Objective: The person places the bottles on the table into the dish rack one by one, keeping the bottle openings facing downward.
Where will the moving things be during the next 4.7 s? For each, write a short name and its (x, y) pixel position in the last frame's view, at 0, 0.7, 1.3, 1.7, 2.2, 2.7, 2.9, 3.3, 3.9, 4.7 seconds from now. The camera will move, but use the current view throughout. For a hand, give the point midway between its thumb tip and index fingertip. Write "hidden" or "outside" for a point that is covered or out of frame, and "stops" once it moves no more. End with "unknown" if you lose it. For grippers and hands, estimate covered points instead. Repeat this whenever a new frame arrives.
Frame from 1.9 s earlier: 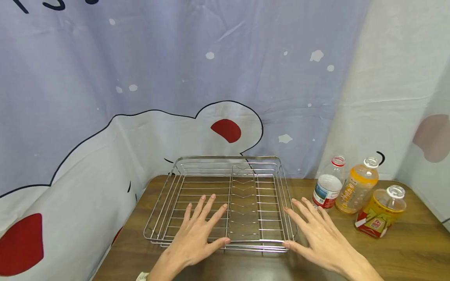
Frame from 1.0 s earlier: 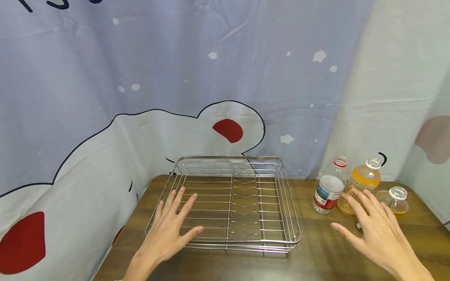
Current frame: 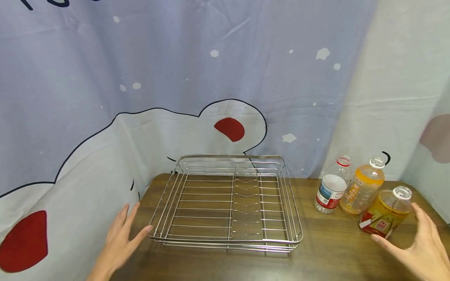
bottle with yellow and red label: (385, 214) (385, 214) (385, 212) (384, 212) (388, 211) (387, 206) (384, 201) (376, 196) (350, 190) (315, 181)
left hand: (144, 212) (151, 215) (157, 214) (157, 214) (157, 214) (157, 214) (157, 214) (157, 214) (156, 212) (156, 201)
right hand: (389, 217) (390, 212) (382, 214) (378, 214) (383, 215) (382, 208) (377, 204) (371, 199) (349, 192) (317, 184)

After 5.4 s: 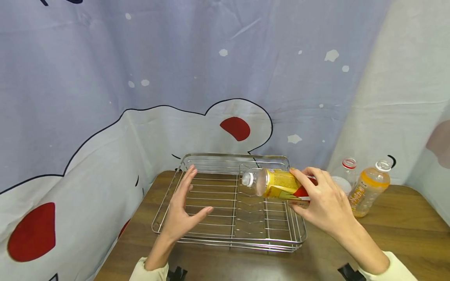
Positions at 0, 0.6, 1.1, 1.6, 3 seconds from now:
bottle with yellow and red label: (281, 185) (265, 198) (259, 201) (256, 201) (254, 196)
left hand: (203, 189) (230, 195) (238, 202) (240, 203) (229, 198)
right hand: (289, 187) (272, 196) (268, 200) (264, 199) (276, 189)

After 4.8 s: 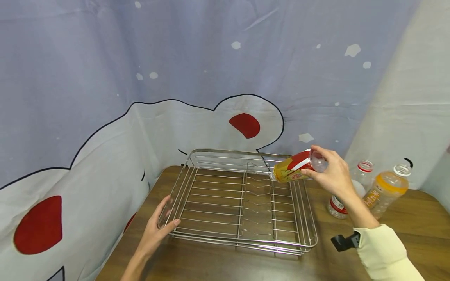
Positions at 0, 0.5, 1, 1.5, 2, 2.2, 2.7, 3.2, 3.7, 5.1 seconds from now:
right hand: (303, 159) (298, 161) (296, 162) (297, 163) (314, 153) (332, 147) (378, 145) (436, 150) (432, 175) (378, 192)

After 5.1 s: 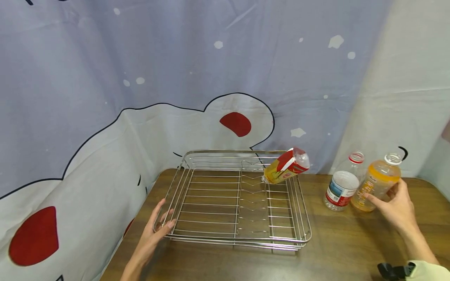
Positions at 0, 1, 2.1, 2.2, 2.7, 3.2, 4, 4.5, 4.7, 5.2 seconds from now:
clear bottle with orange bands: (375, 184) (377, 185) (416, 165) (417, 164) (427, 158) (428, 150) (386, 146) (354, 150) (346, 152) (318, 160)
left hand: (167, 208) (167, 208) (167, 208) (167, 208) (167, 208) (167, 208) (167, 207) (163, 205) (165, 204) (174, 200)
right hand: (372, 183) (366, 193) (395, 176) (397, 175) (409, 168) (418, 162) (382, 161) (358, 164) (352, 165) (330, 168)

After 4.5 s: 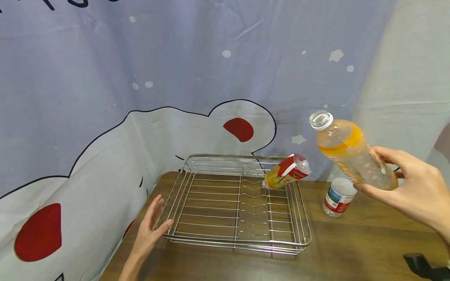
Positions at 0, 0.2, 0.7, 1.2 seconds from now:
clear bottle with orange bands: (354, 155) (346, 156) (319, 164) hidden
left hand: (165, 205) (168, 205) (178, 201) unknown
right hand: (357, 169) (351, 170) (330, 172) unknown

